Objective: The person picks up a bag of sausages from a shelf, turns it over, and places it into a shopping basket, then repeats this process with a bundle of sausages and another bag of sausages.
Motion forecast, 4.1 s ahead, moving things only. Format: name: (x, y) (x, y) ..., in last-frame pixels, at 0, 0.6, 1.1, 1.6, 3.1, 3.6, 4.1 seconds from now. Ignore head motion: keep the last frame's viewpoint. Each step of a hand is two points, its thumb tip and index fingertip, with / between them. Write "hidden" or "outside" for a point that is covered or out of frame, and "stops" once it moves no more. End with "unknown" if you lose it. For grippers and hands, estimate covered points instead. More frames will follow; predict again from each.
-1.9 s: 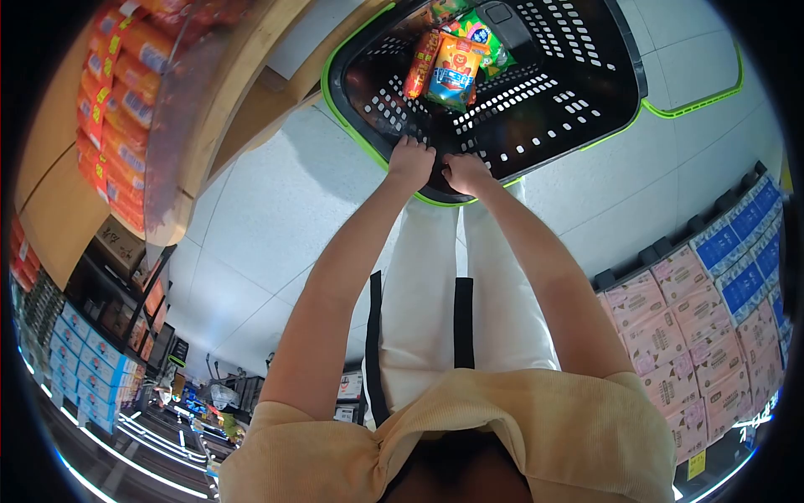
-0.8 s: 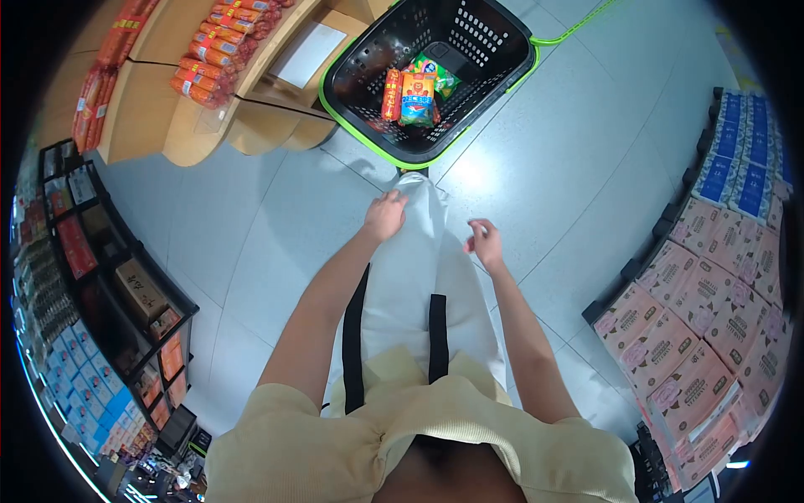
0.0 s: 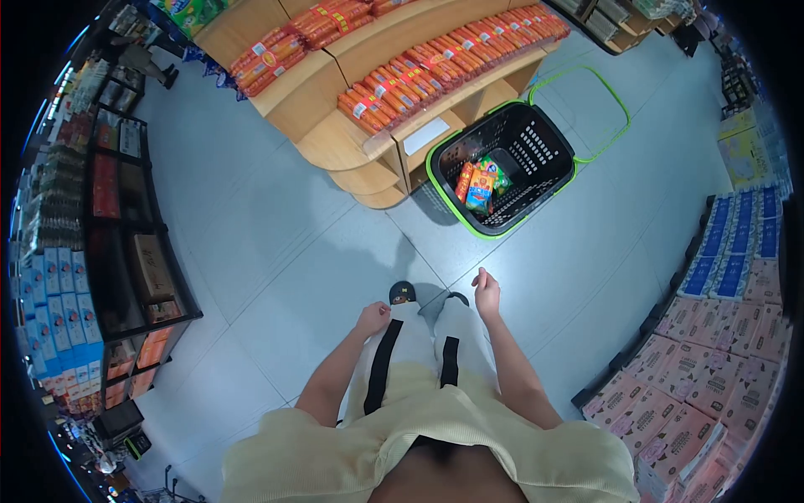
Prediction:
left hand: (389, 312)/(388, 311) (348, 307)/(345, 308) (375, 173)/(374, 171) (368, 108)/(383, 85) (292, 39)/(294, 27) (297, 44)/(296, 28) (299, 44)/(300, 29)
right hand: (484, 270)/(477, 286) (462, 226)/(450, 240) (457, 108)/(445, 122) (359, 114)/(354, 121) (345, 27)/(350, 28) (324, 41)/(325, 8) (328, 41)/(330, 11)

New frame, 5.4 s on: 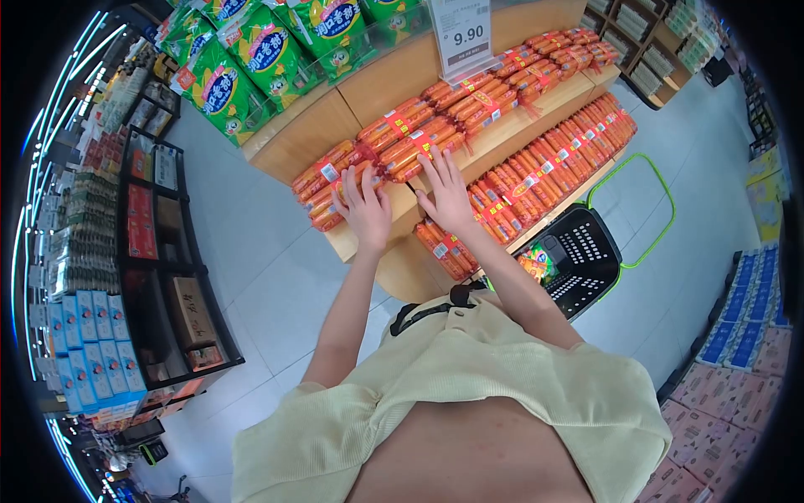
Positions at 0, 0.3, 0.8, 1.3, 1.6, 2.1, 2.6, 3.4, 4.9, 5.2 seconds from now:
green bag of corn sausages: (334, 31) (334, 31) (334, 31) (334, 31) (334, 31) (334, 31) (336, 21) (264, 26) (438, 162) (457, 172)
left hand: (378, 190)/(370, 169) (379, 189)/(363, 169) (378, 191)/(364, 169) (375, 198)/(361, 171) (374, 203)/(361, 172) (353, 154)/(344, 137) (323, 42)/(304, 45) (245, 60)/(234, 56) (426, 219)/(445, 179) (449, 225)/(464, 180)
right hand: (421, 192)/(423, 155) (417, 189)/(416, 149) (418, 190)/(413, 147) (432, 187)/(414, 151) (435, 181)/(412, 147) (420, 152)/(416, 139) (355, 22)/(367, 11) (284, 23)/outside (500, 188)/(493, 234) (525, 198)/(520, 246)

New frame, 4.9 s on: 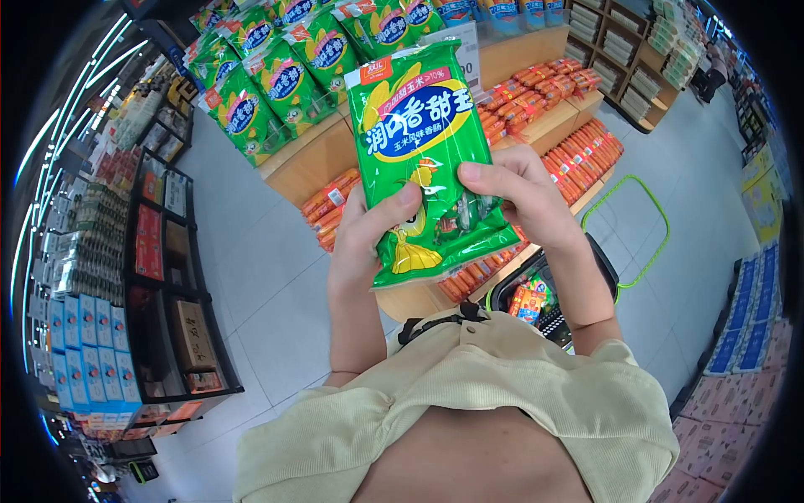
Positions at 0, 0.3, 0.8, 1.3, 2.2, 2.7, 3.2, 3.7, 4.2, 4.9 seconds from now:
green bag of corn sausages: (425, 163) (442, 171) (448, 161) (457, 165) (502, 168) (519, 166) (529, 180) (562, 219) (547, 310) (642, 326)
left hand: (411, 188)/(428, 168) (428, 193)/(443, 170) (438, 190)/(449, 166) (467, 217)/(466, 177) (513, 210)/(509, 187) (504, 178)/(525, 177) (531, 194)/(539, 200) (556, 270)/(565, 264) (516, 358)/(536, 351) (647, 353)/(643, 348)
right hand: (464, 163)/(467, 207) (486, 171)/(491, 217) (505, 160)/(501, 217) (532, 176)/(521, 207) (575, 187)/(571, 211) (594, 159)/(588, 187) (588, 190)/(587, 208) (611, 272)/(622, 272) (585, 377)/(596, 372) (659, 360)/(659, 356)

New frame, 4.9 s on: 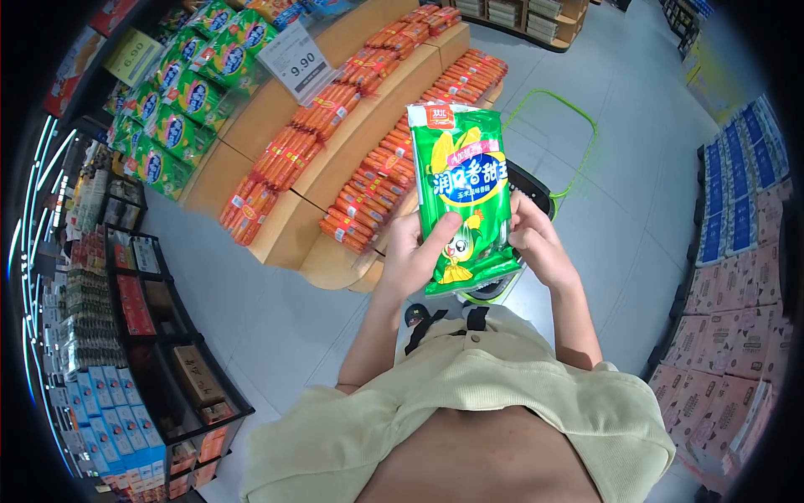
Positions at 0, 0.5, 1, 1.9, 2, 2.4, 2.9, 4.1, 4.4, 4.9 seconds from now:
green bag of corn sausages: (464, 196) (553, 201) (552, 225) (517, 187) (526, 186) (516, 191) (522, 188) (518, 199) (529, 208) (547, 220)
left hand: (453, 217)/(463, 217) (575, 234)/(556, 202) (541, 197)/(535, 159) (512, 206)/(501, 152) (514, 235)/(513, 180) (508, 238)/(507, 189) (501, 238)/(502, 197) (502, 257)/(502, 209) (515, 263)/(515, 218) (537, 273)/(537, 234)
right hand: (508, 228)/(510, 223) (581, 203)/(556, 193) (571, 218)/(549, 236) (566, 238)/(559, 209) (577, 238)/(565, 212) (578, 224)/(555, 205) (575, 229)/(558, 210) (572, 237)/(555, 220) (581, 246)/(565, 230) (599, 255)/(582, 240)

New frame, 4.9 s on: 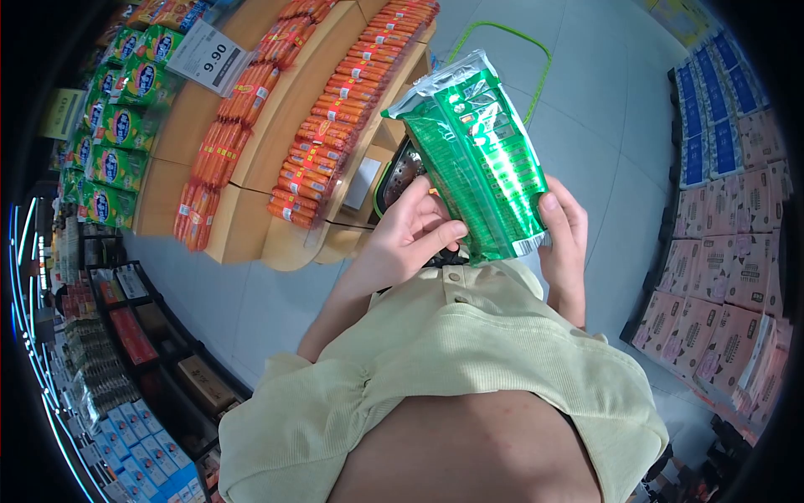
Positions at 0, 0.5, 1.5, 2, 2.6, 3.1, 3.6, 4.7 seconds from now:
green bag of corn sausages: (475, 158) (494, 168) (434, 219) (427, 205) (438, 187) (448, 198) stops
left hand: (463, 227)/(459, 179) (491, 231)/(480, 181) (434, 231)/(432, 226) (431, 214)/(421, 207) (438, 197)/(435, 190) (436, 217)/(436, 215) (409, 224)/(410, 220) (359, 254)/(366, 256)
right hand: (543, 194)/(520, 176) (565, 198)/(540, 180) (458, 211)/(461, 215) (436, 215)/(427, 224) (439, 193)/(439, 199) (438, 214)/(441, 218) (426, 233)/(426, 232) (441, 244)/(442, 245)

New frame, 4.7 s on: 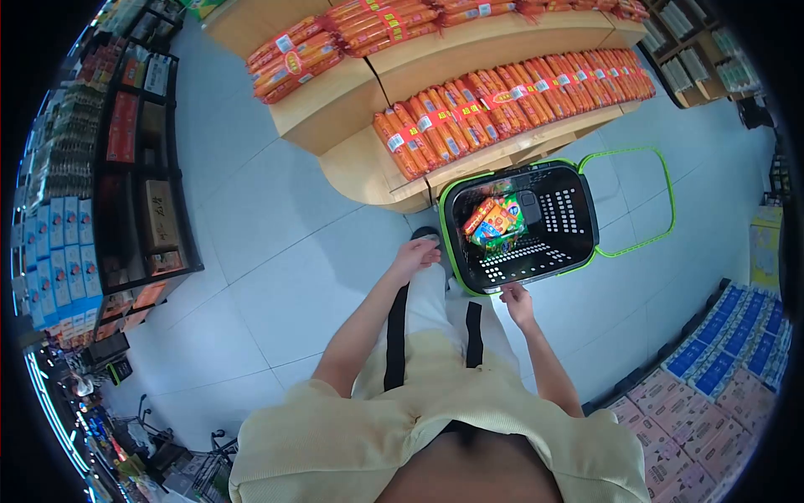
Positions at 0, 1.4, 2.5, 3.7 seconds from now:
left hand: (434, 242)/(436, 246) (402, 162)/(401, 147) (395, 184)/(393, 149) (391, 192)/(396, 168)
right hand: (504, 288)/(501, 288) (423, 199)/(430, 200) (401, 205)/(407, 205) (388, 233)/(393, 229)

